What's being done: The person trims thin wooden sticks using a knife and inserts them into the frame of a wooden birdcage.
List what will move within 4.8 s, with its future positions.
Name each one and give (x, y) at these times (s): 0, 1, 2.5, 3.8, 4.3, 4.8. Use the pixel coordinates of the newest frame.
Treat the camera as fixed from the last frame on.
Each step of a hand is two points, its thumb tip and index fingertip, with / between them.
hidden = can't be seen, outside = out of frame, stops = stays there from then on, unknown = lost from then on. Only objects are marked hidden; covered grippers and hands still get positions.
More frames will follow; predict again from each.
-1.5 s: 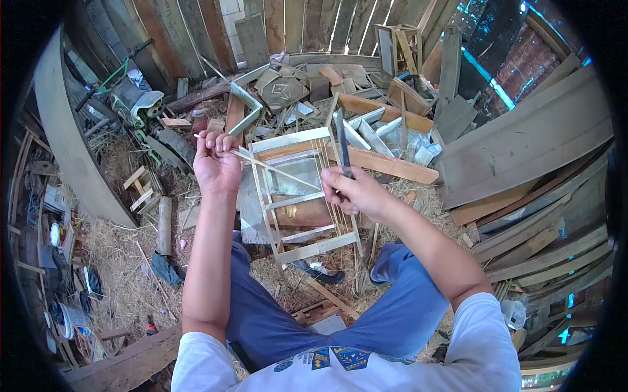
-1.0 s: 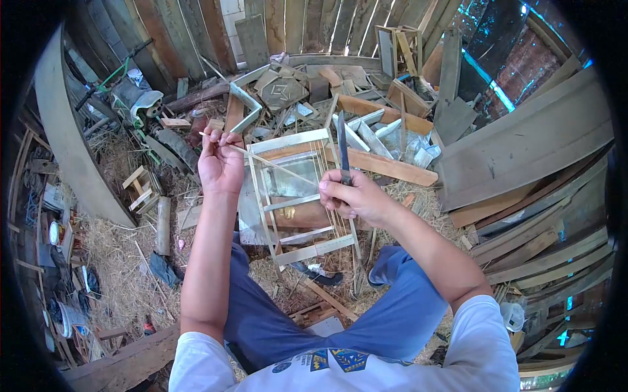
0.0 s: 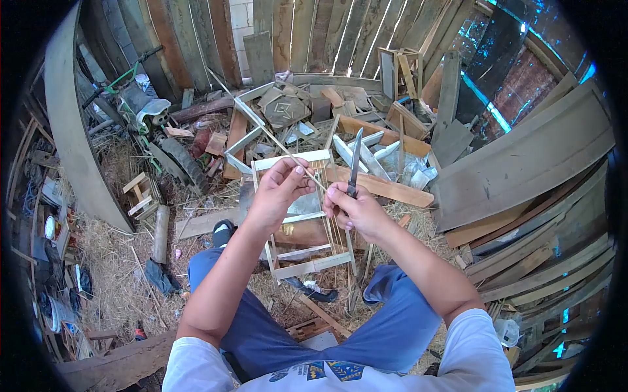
thin wooden stick: (285, 150) (331, 127) (369, 172) (370, 174) (330, 152) (347, 170)
knife with black handle: (355, 169) (347, 156) (405, 133) (404, 130) (321, 189) (381, 153)
left hand: (299, 167)/(306, 165) (316, 179)/(321, 184) (330, 221)/(335, 230) (328, 223)/(332, 235) (312, 199)/(320, 206) (322, 216)/(327, 229)
right hand: (330, 188)/(330, 204) (353, 167)/(356, 172) (400, 136)/(402, 145) (408, 136)/(407, 143) (332, 196)/(345, 197) (378, 153)/(383, 158)

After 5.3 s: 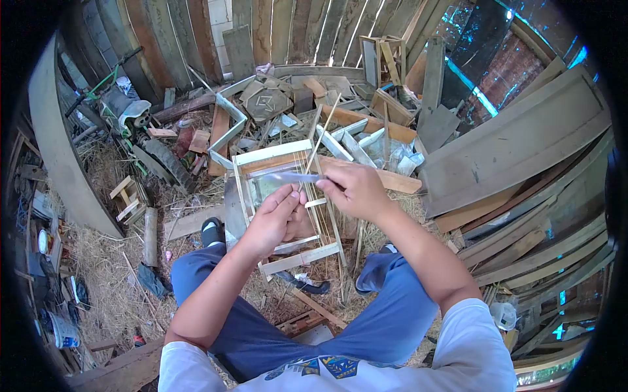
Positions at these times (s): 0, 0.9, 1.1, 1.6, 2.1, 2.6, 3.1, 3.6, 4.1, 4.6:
thin wooden stick: (318, 144) (352, 171) (319, 147) (322, 147) (325, 144) (324, 166) (318, 143) (318, 145) (344, 170) (318, 147)
knife with black handle: (310, 178) (397, 122) (358, 152) (300, 186) (302, 184) (341, 141) (321, 166) (301, 188) (407, 127) (306, 186)
left hand: (297, 193)/(304, 201) (311, 225)/(316, 234) (295, 196)/(301, 205) (296, 201)/(302, 207) (297, 201)/(302, 204) (304, 211)/(307, 216) (297, 196)/(303, 205) (294, 202)/(300, 210) (313, 227)/(317, 236) (297, 196)/(305, 205)
right hand: (320, 182)/(333, 182) (395, 124)/(394, 130) (361, 151)/(366, 160) (312, 192)/(328, 193) (313, 192)/(331, 191) (350, 153)/(357, 156) (331, 172)/(340, 175) (312, 195)/(330, 194) (401, 132)/(403, 140) (318, 191)/(332, 191)

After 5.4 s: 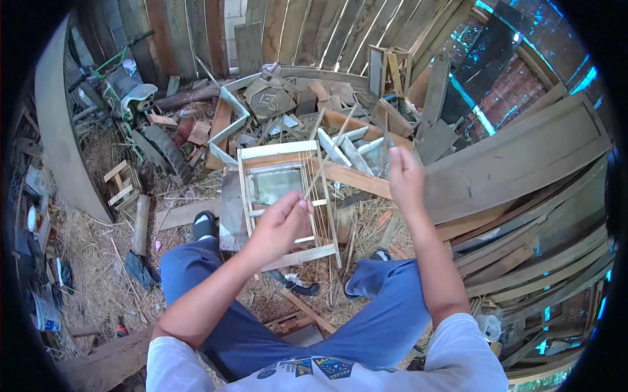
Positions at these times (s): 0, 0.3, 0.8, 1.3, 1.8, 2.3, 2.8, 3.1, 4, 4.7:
thin wooden stick: (330, 153) (329, 148) (327, 147) (329, 146) (329, 148) (326, 143) (326, 139) (328, 140) (337, 145) (334, 153)
knife with black handle: (390, 142) (316, 181) (319, 172) (323, 175) (321, 174) (367, 145) (343, 153) (329, 159) (306, 186) (316, 183)
left hand: (305, 203)/(312, 214) (307, 194)/(315, 204) (301, 193)/(305, 206) (301, 196)/(306, 205) (307, 196)/(310, 206) (305, 197)/(315, 206) (297, 188)/(306, 197) (303, 191)/(311, 201) (306, 199)/(310, 211) (307, 200)/(312, 215)
right hand: (395, 151)/(394, 158) (328, 187)/(341, 189) (332, 179)/(349, 185) (338, 180)/(349, 184) (330, 178)/(344, 181) (366, 153)/(368, 163) (353, 162)/(355, 170) (339, 168)/(344, 175) (319, 191)/(340, 191) (329, 186)/(341, 189)

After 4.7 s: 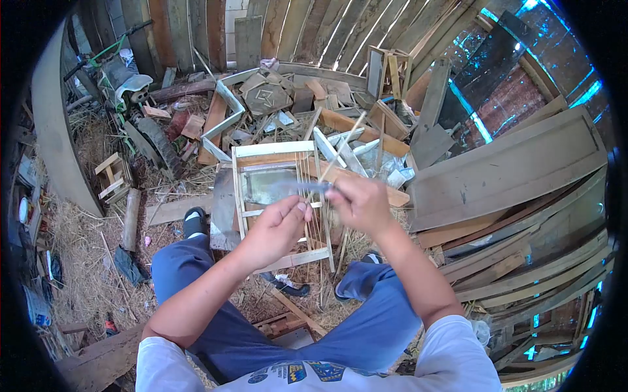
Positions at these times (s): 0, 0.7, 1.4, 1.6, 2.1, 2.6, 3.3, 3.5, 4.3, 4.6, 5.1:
thin wooden stick: (335, 157) (331, 168) (321, 162) (322, 159) (325, 166) (325, 161) (324, 161) (325, 165) (323, 162) (327, 161) (319, 176)
knife with black handle: (314, 187) (331, 175) (311, 176) (308, 185) (330, 171) (370, 158) (308, 184) (310, 186) (301, 194) (302, 189) (384, 157)
left hand: (305, 205)/(309, 221) (303, 213)/(306, 226) (299, 201)/(299, 214) (301, 207)/(301, 220) (300, 211)/(302, 224) (297, 207)/(301, 217) (296, 201)/(302, 213) (296, 202)/(301, 213) (296, 201)/(300, 207) (300, 200)/(305, 208) (292, 211)/(295, 223)
right hand: (328, 191)/(340, 195) (335, 184)/(348, 190) (320, 184)/(335, 188) (315, 198)/(331, 200) (333, 176)/(338, 178) (375, 160)/(370, 165) (318, 197)/(328, 198) (319, 200)/(328, 201) (310, 202)/(324, 200) (314, 198)/(328, 195) (384, 162)/(382, 166)

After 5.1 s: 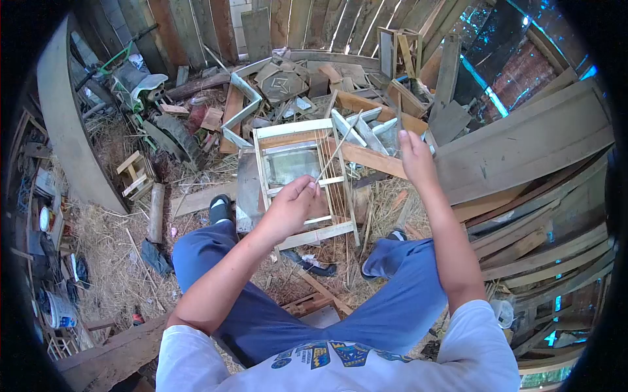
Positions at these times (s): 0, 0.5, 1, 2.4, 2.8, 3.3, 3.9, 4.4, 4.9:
thin wooden stick: (339, 147) (342, 138) (339, 143) (339, 140) (345, 146) (341, 143) (344, 139) (345, 135) (348, 144)
knife with black handle: (400, 128) (325, 164) (340, 151) (333, 147) (335, 158) (342, 149) (323, 168) (322, 164) (337, 153)
right hand: (401, 133)/(399, 137) (336, 173)/(349, 174) (349, 157)/(357, 162) (344, 154)/(355, 161) (349, 165)/(356, 171) (353, 158)/(363, 163) (334, 174)/(350, 176) (336, 170)/(351, 173) (348, 161)/(361, 165)

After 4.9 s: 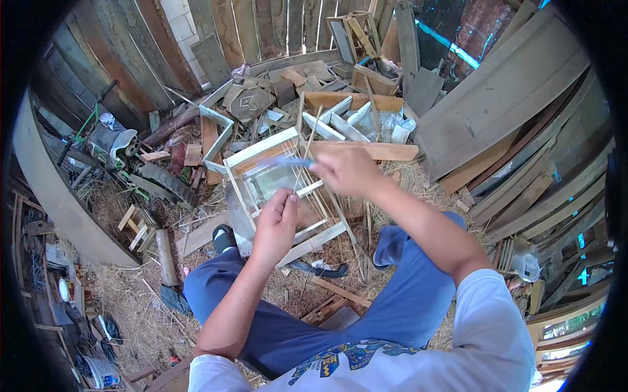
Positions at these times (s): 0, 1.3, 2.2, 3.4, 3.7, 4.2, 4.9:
knife with black handle: (300, 163) (348, 124) (292, 178) (298, 160) (306, 148) (328, 111) (297, 167)
right hand: (312, 168)/(328, 167) (353, 121)/(354, 133) (307, 183)/(324, 180) (309, 164)/(330, 165) (315, 156)/(332, 159) (340, 119)/(352, 131) (310, 175)/(328, 175)

